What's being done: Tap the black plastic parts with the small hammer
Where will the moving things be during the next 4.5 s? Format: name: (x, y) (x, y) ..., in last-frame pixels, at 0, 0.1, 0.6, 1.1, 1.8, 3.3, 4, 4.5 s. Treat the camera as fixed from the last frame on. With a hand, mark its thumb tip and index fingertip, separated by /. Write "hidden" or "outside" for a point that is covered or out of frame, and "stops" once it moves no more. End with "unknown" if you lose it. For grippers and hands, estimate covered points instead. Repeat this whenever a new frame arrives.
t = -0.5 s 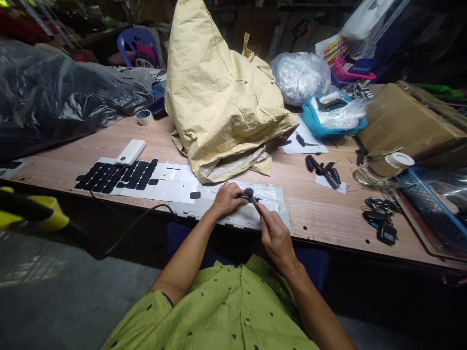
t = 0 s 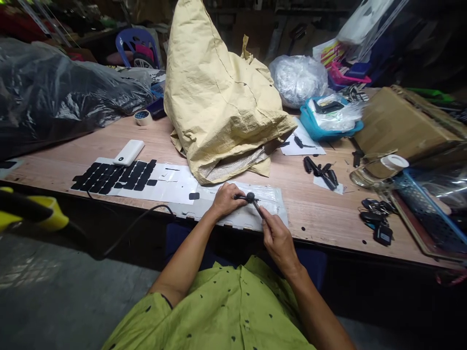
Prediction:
small hammer: (259, 211) (265, 207) (288, 194) (287, 195) (286, 196) (287, 197) (287, 194) (261, 209)
left hand: (246, 201)/(246, 197) (246, 201)/(246, 197) (244, 199)/(244, 196) (241, 250)/(245, 245) (232, 167)/(235, 168) (223, 156)/(220, 158) (247, 203)/(247, 198) (247, 201)/(249, 197)
right hand: (264, 220)/(257, 204) (268, 217)/(260, 202) (284, 191)/(280, 183) (282, 191)/(280, 183) (282, 191)/(279, 183) (281, 192)/(279, 183) (283, 189)/(279, 181) (266, 219)/(259, 204)

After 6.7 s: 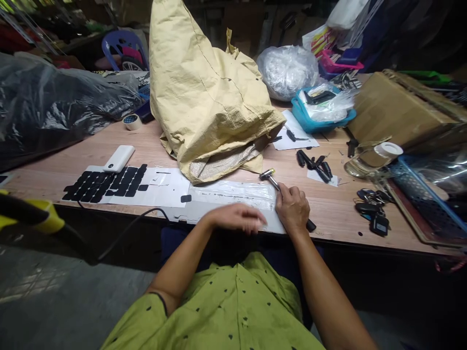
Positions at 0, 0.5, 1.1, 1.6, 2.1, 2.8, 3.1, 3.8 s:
small hammer: (285, 197) (282, 197) (283, 198) (282, 198) (284, 197) (284, 197) (285, 193) (255, 207)
black plastic part: hidden hidden hidden hidden (227, 170) (237, 198) (239, 196) (240, 196)
left hand: (262, 228)/(264, 228) (233, 141)/(234, 134) (247, 146)/(250, 138) (235, 158)/(238, 156) (222, 173)/(226, 167) (236, 201)/(236, 195) (239, 200)/(239, 196) (241, 199)/(241, 195)
right hand: (280, 193)/(277, 184) (278, 193)/(275, 184) (279, 193)/(276, 185) (279, 193)/(276, 184) (279, 192)/(276, 184) (280, 192)/(277, 185) (281, 192)/(278, 183) (256, 216)/(250, 201)

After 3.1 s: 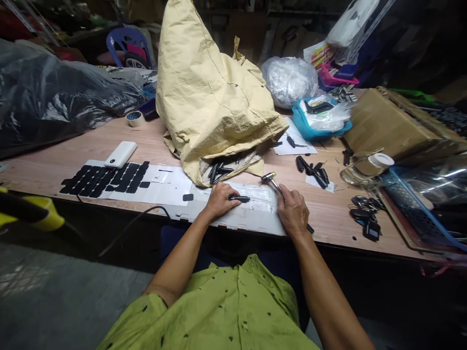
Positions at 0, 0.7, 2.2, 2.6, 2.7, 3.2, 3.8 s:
small hammer: (284, 197) (256, 209) (284, 200) stops
black plastic part: hidden hidden hidden hidden hidden (212, 172) (244, 200)
left hand: (240, 202)/(240, 197) (241, 201)/(241, 197) (247, 266)/(251, 260) unknown
right hand: (280, 195)/(278, 187) (256, 218)/(250, 203) (280, 196)/(277, 187) stops

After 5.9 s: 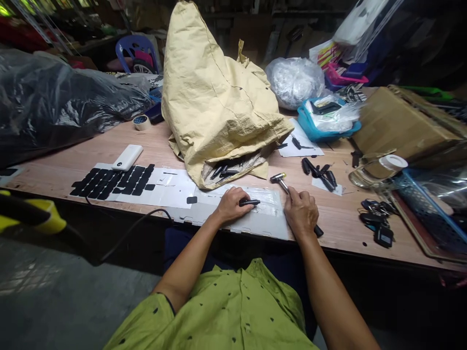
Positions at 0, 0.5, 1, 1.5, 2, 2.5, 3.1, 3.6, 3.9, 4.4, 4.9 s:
small hammer: (293, 201) (293, 201) (293, 202) (292, 202) (292, 202) (291, 194) (260, 215) (271, 213) (290, 200) (295, 205) (293, 204)
black plastic part: hidden hidden hidden hidden (247, 192) (247, 201) (247, 200) (250, 201) (248, 201) (269, 274) hidden
left hand: (251, 206)/(249, 203) (249, 260)/(252, 255) unknown
right hand: (288, 195)/(286, 189) (290, 197)/(287, 189) (290, 196)/(287, 189) (288, 196)/(286, 188) (287, 196)/(285, 189) (290, 199)/(286, 188) (264, 224)/(257, 209) (274, 219)/(266, 206) (289, 200)/(285, 192) stops

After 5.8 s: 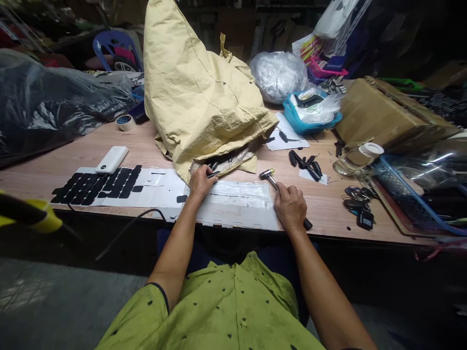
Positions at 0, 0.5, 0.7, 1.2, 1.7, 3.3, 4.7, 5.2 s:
small hammer: (283, 196) (282, 196) (282, 196) (260, 207) (256, 207) (285, 196) (285, 195) (257, 206)
black plastic part: (212, 174) (239, 197) (241, 197) (241, 196) (241, 195) hidden hidden hidden
left hand: (214, 178)/(212, 174) (241, 200)/(241, 196) (241, 200)/(240, 195) (243, 199)/(245, 195) (242, 198)/(245, 196) (240, 250)/(246, 242) (241, 200)/(241, 195) (243, 201)/(243, 196)
right hand: (279, 191)/(275, 184) (278, 191)/(275, 183) (279, 191)/(275, 183) (261, 215)/(255, 203) (260, 216)/(252, 203) (281, 192)/(279, 184) (281, 190)/(277, 182) (260, 214)/(252, 199)

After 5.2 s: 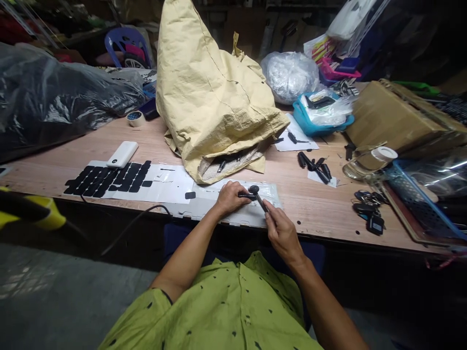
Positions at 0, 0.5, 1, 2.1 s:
small hammer: (263, 206) (268, 208) (286, 193) (292, 198)
left hand: (249, 200)/(248, 196) (249, 200)/(249, 197) (248, 200)/(248, 197) (244, 255)/(247, 250)
right hand: (266, 214)/(259, 199) (268, 217)/(262, 201) (286, 197)/(282, 187) (288, 193)/(285, 184)

